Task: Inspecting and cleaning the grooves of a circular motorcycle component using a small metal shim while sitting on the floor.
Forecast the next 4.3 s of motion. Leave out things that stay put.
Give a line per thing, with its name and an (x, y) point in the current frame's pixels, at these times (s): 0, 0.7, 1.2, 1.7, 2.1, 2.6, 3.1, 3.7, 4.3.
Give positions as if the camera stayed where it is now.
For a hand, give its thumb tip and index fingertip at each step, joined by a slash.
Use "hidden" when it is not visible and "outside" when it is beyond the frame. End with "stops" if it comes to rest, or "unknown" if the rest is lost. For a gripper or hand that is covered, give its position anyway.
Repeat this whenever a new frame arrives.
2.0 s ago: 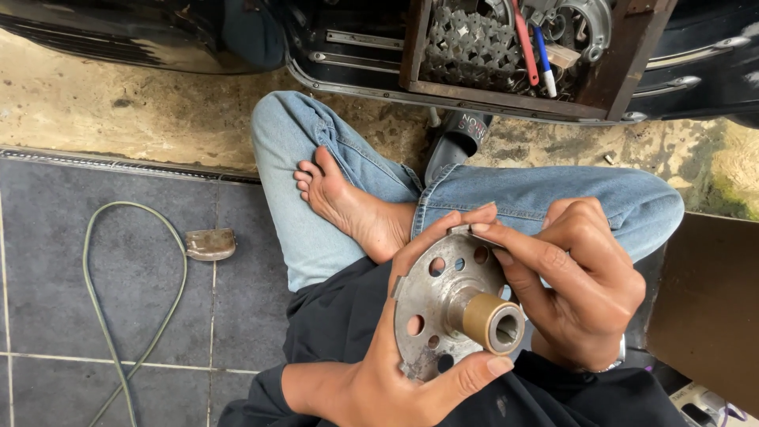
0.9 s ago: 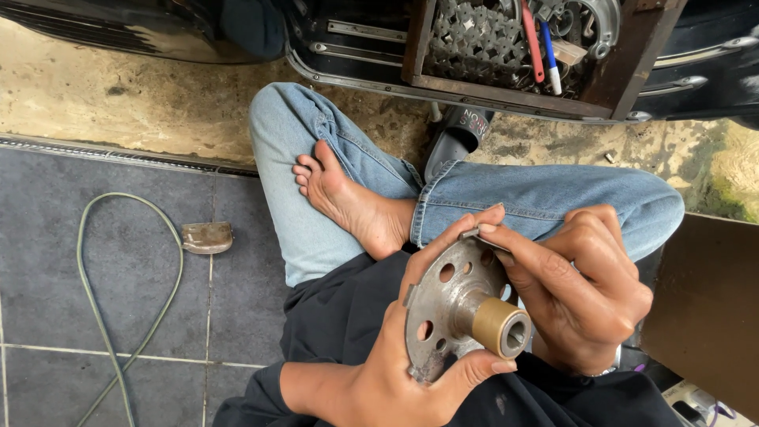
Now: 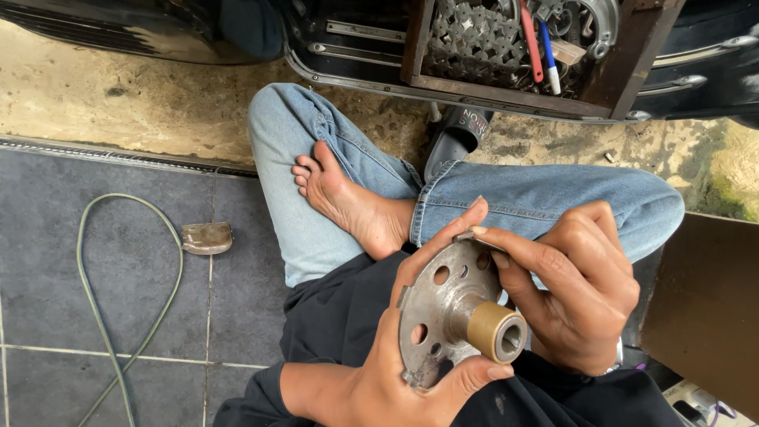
round perforated metal clutch plate with brass hub: (459, 314) (464, 310) (467, 315) (460, 320) (451, 302) (446, 291) (423, 251) (447, 293) (440, 302)
small flat dark metal shim: (486, 242) (488, 245) (563, 253) (577, 267) (567, 261) (573, 277) (515, 297) (505, 244) (490, 242)
left hand: (509, 364)/(462, 223) (505, 360)/(479, 225) (485, 377)/(477, 252) (474, 387)/(459, 247) (467, 360)/(465, 245) (471, 350)/(422, 226) (449, 298)/(418, 210) (487, 350)/(431, 259) (482, 362)/(436, 269)
right hand: (484, 258)/(485, 233) (478, 246)/(495, 241) (542, 258)/(549, 256) (570, 284)/(559, 268) (552, 277)/(547, 269) (551, 289)/(545, 281) (505, 296)/(513, 297) (487, 239)/(500, 217) (480, 238)/(487, 219)

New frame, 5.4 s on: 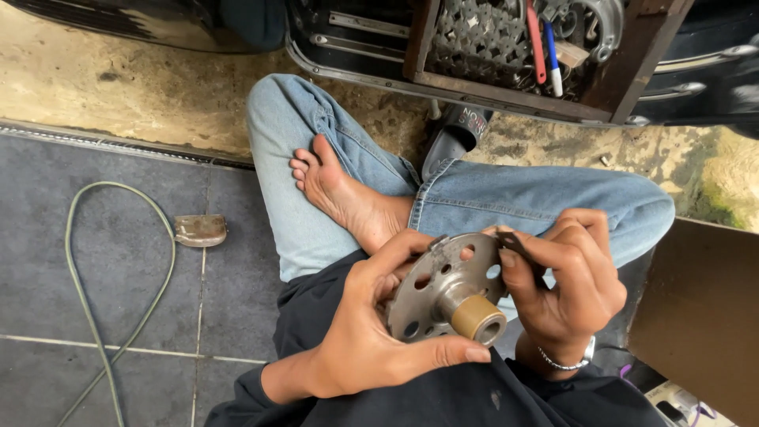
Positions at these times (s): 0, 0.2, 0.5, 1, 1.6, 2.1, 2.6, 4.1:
round perforated metal clutch plate with brass hub: (451, 297) (449, 270) (458, 256) (447, 244) (454, 268) (451, 294) (452, 288) (441, 298)
small flat dark metal shim: (515, 247) (520, 236) (525, 222) (513, 222) (567, 244) (516, 234) (521, 233) (487, 234)
left hand: (476, 358)/(455, 268) (469, 322)/(466, 242) (460, 274)/(458, 240) (450, 265)/(447, 218) (461, 308)/(468, 268) (469, 338)/(470, 256) (468, 332)/(467, 249) (483, 347)/(452, 243)
right hand: (493, 245)/(507, 241) (501, 240)/(513, 229) (510, 234)/(515, 229) (500, 231)/(501, 230) (547, 236)/(551, 233) (496, 230)/(509, 211) (504, 228)/(507, 210) (473, 229)/(483, 220)

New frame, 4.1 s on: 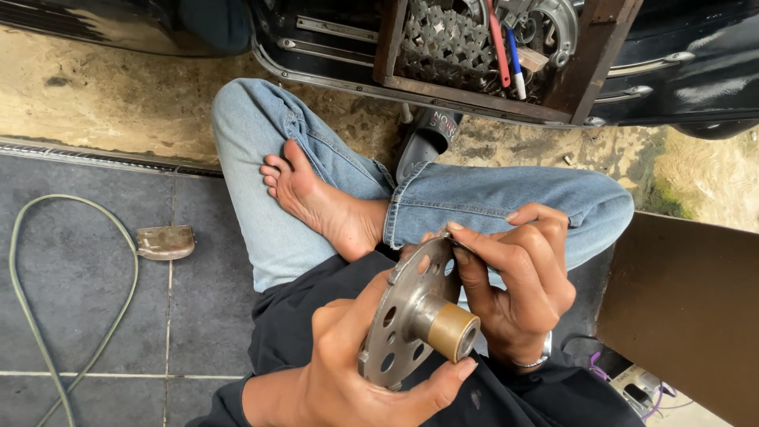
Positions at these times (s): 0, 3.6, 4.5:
round perforated metal clutch plate with brass hub: (417, 314) (424, 240) (429, 282)
left hand: (461, 362)/(426, 258) (342, 413)/(372, 372) (464, 330)/(454, 233)
right hand: (447, 241)/(456, 231) (469, 228)/(448, 227) (494, 256)/(471, 253)

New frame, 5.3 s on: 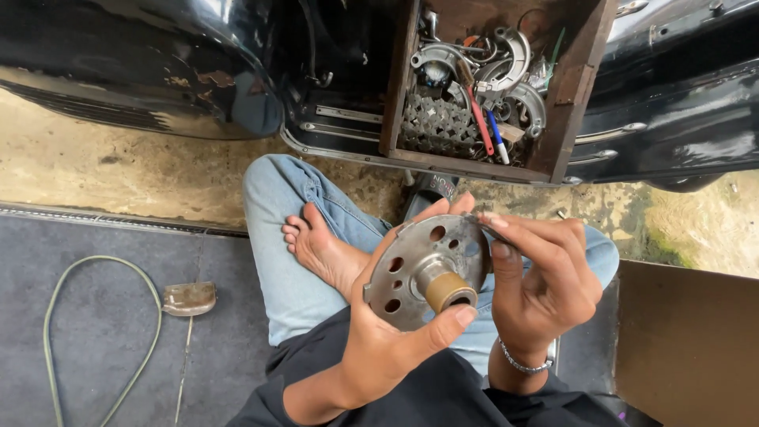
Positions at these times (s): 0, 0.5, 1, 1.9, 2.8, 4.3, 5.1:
round perforated metal clutch plate with brass hub: (428, 273) (410, 269) (410, 276) (408, 286) (403, 295) (387, 278) (389, 279)
small flat dark metal shim: (496, 234) (475, 224) (469, 232) (464, 238) (457, 249) (447, 246) (451, 246)
left hand: (471, 314)/(442, 205) (454, 311)/(418, 205) (463, 319)/(420, 216) (462, 320)/(429, 223) (452, 328)/(420, 235) (425, 307)/(412, 222) (425, 317)/(411, 226)
right hand: (487, 235)/(496, 227) (480, 238)/(491, 221) (465, 229)/(480, 234) (460, 240)/(476, 246) (451, 253)/(465, 259) (435, 251)/(447, 246) (439, 255)/(459, 258)

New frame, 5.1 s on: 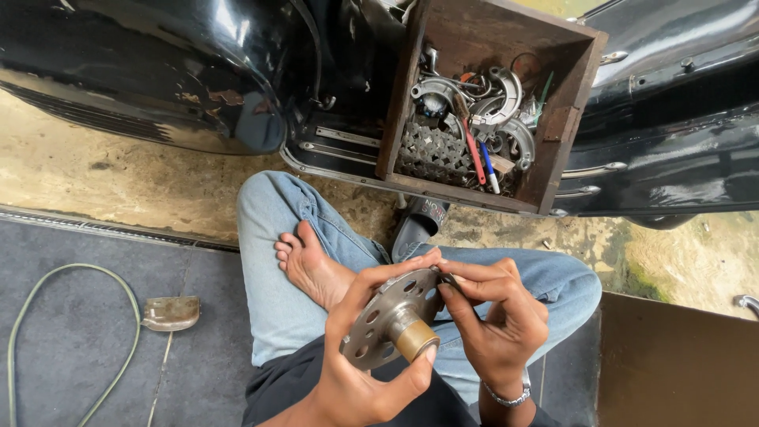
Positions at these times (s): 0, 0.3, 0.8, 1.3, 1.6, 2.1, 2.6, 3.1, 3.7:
left hand: (429, 357)/(419, 266) (432, 357)/(420, 265) (431, 356)/(408, 284) (429, 356)/(409, 289) (430, 356)/(409, 292) (440, 364)/(416, 305) (440, 364)/(412, 308) (434, 359)/(403, 305) (433, 363)/(403, 305)
right hand: (439, 290)/(459, 295) (440, 292)/(457, 300) (442, 293)/(458, 300) (443, 299)/(462, 297) (445, 298)/(466, 301) (446, 295)/(464, 309) stops

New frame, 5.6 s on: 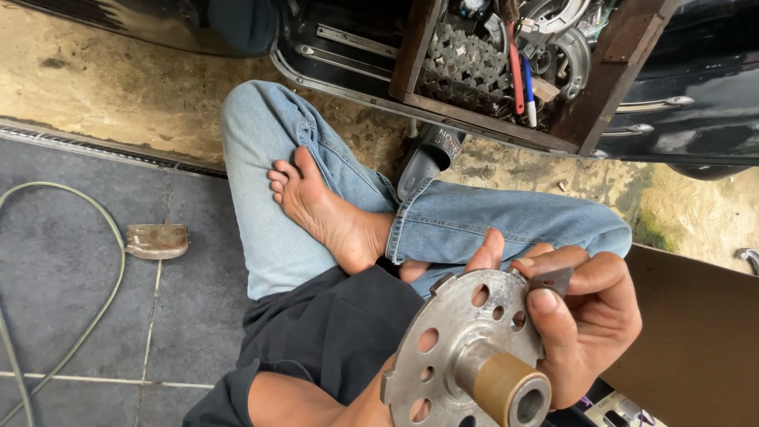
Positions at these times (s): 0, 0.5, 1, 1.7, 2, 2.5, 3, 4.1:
round perforated metal clutch plate with brass hub: hidden hidden (468, 345) (466, 344) (459, 340) (456, 332) (458, 346) (461, 344)
small flat dark metal shim: (551, 281) (544, 281) (551, 285) (563, 298) (555, 293) (552, 282) (558, 285) (547, 281)
right hand: (540, 291)/(565, 298) (532, 293)/(558, 292) (538, 297)/(562, 297) (550, 305)/(582, 311) (548, 309)/(570, 299) (546, 298)/(568, 289) (553, 302)/(564, 294) (544, 294)/(554, 290)

